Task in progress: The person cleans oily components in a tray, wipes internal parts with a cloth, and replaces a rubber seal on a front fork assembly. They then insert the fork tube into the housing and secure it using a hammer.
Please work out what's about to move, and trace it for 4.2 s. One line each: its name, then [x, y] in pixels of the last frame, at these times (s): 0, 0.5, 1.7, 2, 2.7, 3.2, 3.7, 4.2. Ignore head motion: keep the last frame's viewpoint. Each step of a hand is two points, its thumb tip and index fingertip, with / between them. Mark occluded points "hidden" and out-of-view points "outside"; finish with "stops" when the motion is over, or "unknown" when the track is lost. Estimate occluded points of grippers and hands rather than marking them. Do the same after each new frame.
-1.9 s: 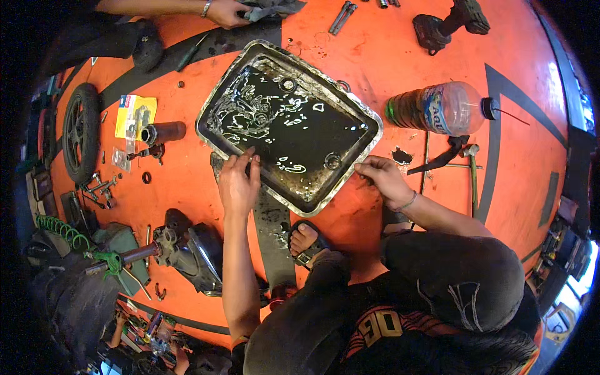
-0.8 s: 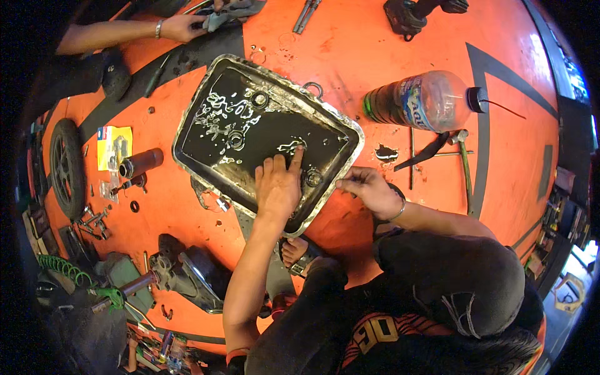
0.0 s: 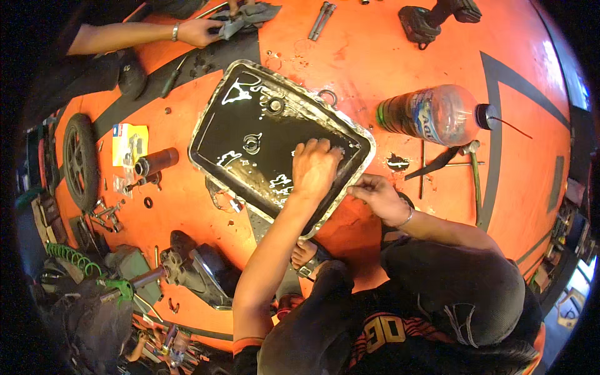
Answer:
small oily metal part: hidden hidden [332, 158] [332, 161] [324, 167] [317, 172] [334, 183] [332, 190]
left hand: [338, 158]/[335, 156] [337, 155]/[334, 157] [326, 156]/[326, 157] [326, 158]/[329, 159] [325, 163]/[327, 161] [323, 180]/[318, 167] [328, 190]/[324, 182] [319, 190]/[320, 184]
right hand: [350, 191]/[348, 190] [349, 190]/[348, 189] [346, 168]/[348, 156] [338, 175]/[341, 164] [344, 173]/[349, 166] [348, 169]/[348, 166] [345, 189]/[346, 180] [345, 198]/[347, 188]

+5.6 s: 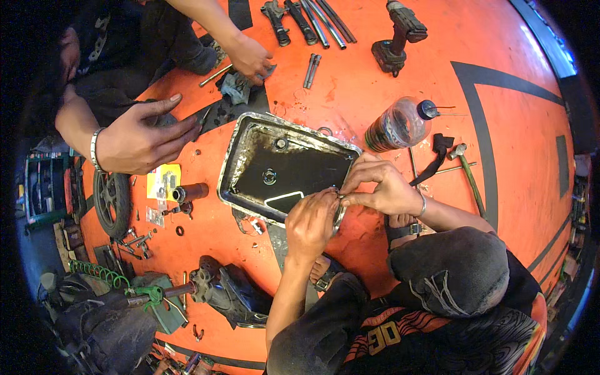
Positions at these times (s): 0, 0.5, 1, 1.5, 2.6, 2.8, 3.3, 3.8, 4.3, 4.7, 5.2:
rectangular metal oil tray: [288, 172] [288, 172] [288, 172] [288, 172] [288, 172] [288, 172] [285, 175] [284, 176] [274, 166] [256, 157] [245, 144]
small oily metal part: [338, 196] [333, 193] [343, 198] [294, 157] hidden hidden hidden hidden hidden hidden hidden
left hand: [334, 201]/[332, 195] [322, 197]/[318, 182] [339, 205]/[338, 192] [295, 163]/[291, 158] [234, 174]/[230, 175] [272, 216]/[262, 217] [296, 219]/[293, 230] [289, 220]/[285, 230] [278, 211]/[275, 219] [264, 201]/[258, 213] [242, 194]/[237, 205]
right hand: [346, 205]/[345, 194] [348, 199]/[348, 190] [347, 203]/[348, 195] [353, 196]/[354, 191] [362, 202]/[358, 194] [362, 200]/[357, 189] [369, 206]/[363, 192] [371, 206]/[364, 193] [373, 208]/[366, 195] [371, 210]/[365, 198] [368, 213]/[362, 201]

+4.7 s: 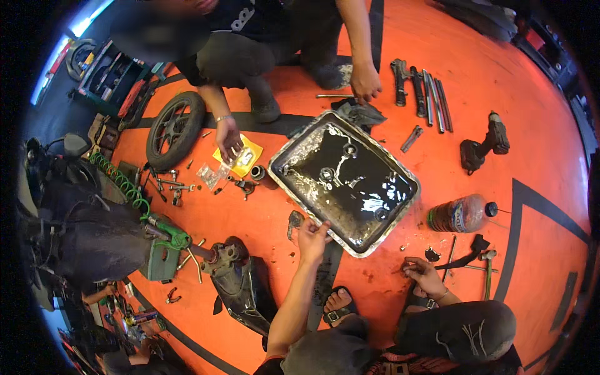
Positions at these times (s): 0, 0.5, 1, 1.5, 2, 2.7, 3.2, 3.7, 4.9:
rectangular metal oil tray: [344, 182] [346, 166] [341, 124] [341, 91] [380, 89] hidden hidden hidden hidden
small black cloth: [472, 253] [472, 253] [472, 253] [472, 253] [472, 253] [385, 256] [408, 255] [408, 256] [389, 240]
left hand: [329, 221]/[319, 227] [319, 204]/[310, 210] [288, 175]/[292, 172] [325, 116]/[320, 121] [352, 138]/[352, 139] [373, 246]/[380, 249] [390, 248]/[402, 252] [397, 245]/[399, 247] [362, 222]/[392, 211]
right hand: [407, 272]/[406, 260] [403, 273]/[402, 262] [395, 274]/[394, 264] [399, 275]/[397, 267] [463, 259]/[475, 242] [406, 273]/[409, 261] [401, 272]/[408, 251] [414, 257]/[414, 246] [389, 249]/[392, 240]

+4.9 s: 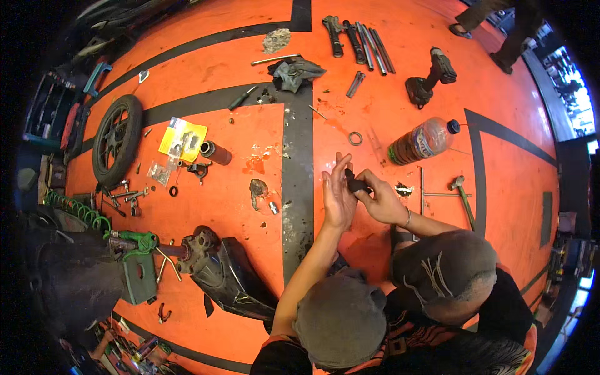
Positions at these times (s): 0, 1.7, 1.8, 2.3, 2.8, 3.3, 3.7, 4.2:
small black cloth: [355, 184] [325, 186] stops
grey and black rag: [294, 74] [309, 57] [309, 56] [229, 193] [255, 162] [272, 197] [278, 206] [271, 248]
left hand: [323, 172]/[349, 155] [264, 228]/[275, 224] [264, 228]/[275, 224] [210, 182]/[224, 157] [209, 205]/[224, 167] [236, 195]/[247, 180] [251, 197]/[256, 195] [229, 213]/[248, 230]
right hand: [357, 193]/[357, 184] [320, 56]/[323, 49] [321, 56]/[324, 48] [250, 192]/[230, 167] [266, 146]/[262, 129] [281, 206]/[267, 208] [281, 229]/[270, 225] [289, 88]/[293, 87]

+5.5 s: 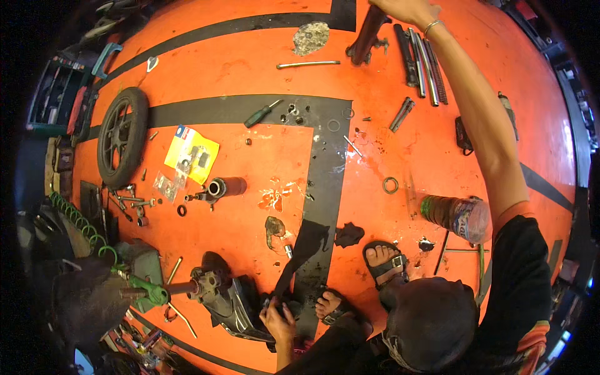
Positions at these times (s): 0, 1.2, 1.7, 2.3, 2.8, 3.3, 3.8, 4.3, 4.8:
grey and black rag: [289, 298] [291, 309] [256, 273] [243, 297] [249, 278] [245, 305] [231, 322] [224, 335] [220, 328]
black fork outer tube with caliper bracket: [368, 34] [281, 291] [266, 280] [238, 247] [249, 264] [255, 292] [258, 307] [263, 317] [268, 317]
left hand: [281, 306]/[275, 298] [294, 312]/[265, 283] [245, 298]/[227, 277] [213, 312]/[217, 287] [270, 293]/[252, 272] [235, 307]/[224, 295] [216, 327]/[207, 309] [204, 333]/[199, 324] [203, 333]/[201, 319]
right hand: outside/[398, 7] [252, 322]/[266, 294] [306, 289]/[309, 276] [309, 317]/[292, 279] [303, 303]/[297, 277] [316, 326]/[304, 301] [324, 330]/[306, 311] [326, 327]/[315, 307] [333, 341]/[314, 324]

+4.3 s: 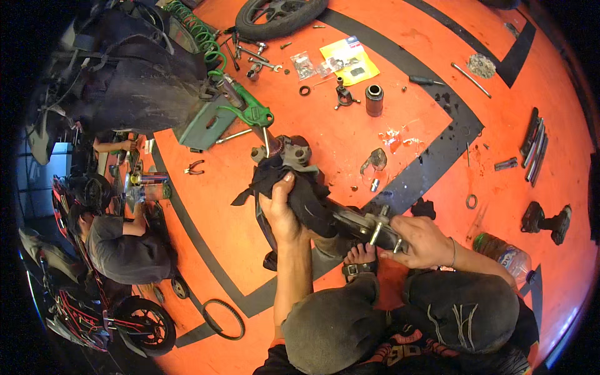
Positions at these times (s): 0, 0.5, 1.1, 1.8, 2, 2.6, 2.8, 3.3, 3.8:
grey and black rag: [300, 195] [298, 188] [350, 193] [329, 181] [334, 177] [396, 187] [396, 192] [348, 206] [363, 195]
black fork outer tube with caliper bracket: [333, 214] [338, 217] [337, 182] [361, 209] [367, 204] [374, 146] [373, 148] [373, 152] [339, 166]
left hand: [283, 178]/[283, 167] [277, 179]/[284, 167] [354, 208]/[358, 184] [308, 180]/[322, 169] [309, 178]/[342, 162] [404, 197]/[386, 166] [396, 203]/[382, 178] [318, 187]/[338, 171] [317, 172]/[358, 164]
right hand: [386, 258]/[392, 233] [391, 272]/[380, 248] [394, 244]/[398, 211] [400, 254]/[400, 221] [407, 252]/[403, 217] [404, 225]/[405, 195] [398, 227]/[401, 197] [391, 237]/[394, 195] [391, 235]/[396, 188]

